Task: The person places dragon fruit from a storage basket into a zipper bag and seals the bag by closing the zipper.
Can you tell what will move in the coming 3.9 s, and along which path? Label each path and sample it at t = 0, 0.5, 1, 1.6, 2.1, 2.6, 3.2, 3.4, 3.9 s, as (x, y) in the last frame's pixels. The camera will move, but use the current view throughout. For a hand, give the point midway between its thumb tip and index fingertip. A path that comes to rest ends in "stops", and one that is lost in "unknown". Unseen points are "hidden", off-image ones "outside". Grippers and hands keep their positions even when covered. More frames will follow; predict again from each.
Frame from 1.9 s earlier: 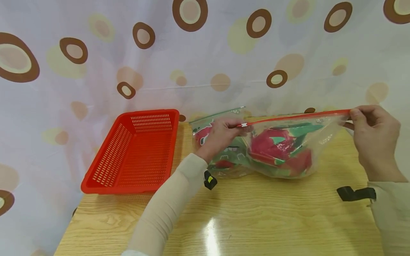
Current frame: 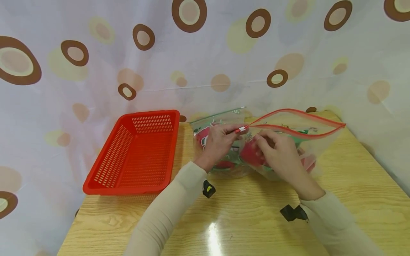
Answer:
left hand: (249, 129) (254, 130) (253, 129) (253, 131) (257, 129) (258, 132) (252, 135) (250, 135) (248, 136)
right hand: (257, 138) (258, 131) (250, 134) (251, 132) (257, 129) (268, 126) (283, 123) (286, 123) (293, 121)

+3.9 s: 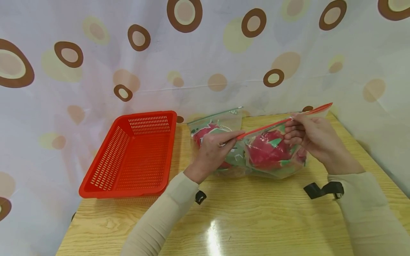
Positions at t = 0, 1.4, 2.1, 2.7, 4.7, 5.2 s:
clear red-zipper bag of dragon fruit: (277, 146) (278, 147) (280, 146) (286, 145) (290, 136) (283, 136)
left hand: (245, 136) (241, 136) (256, 127) (276, 122) (285, 152) (281, 161)
right hand: (290, 120) (332, 112) (311, 124) (308, 131) unknown

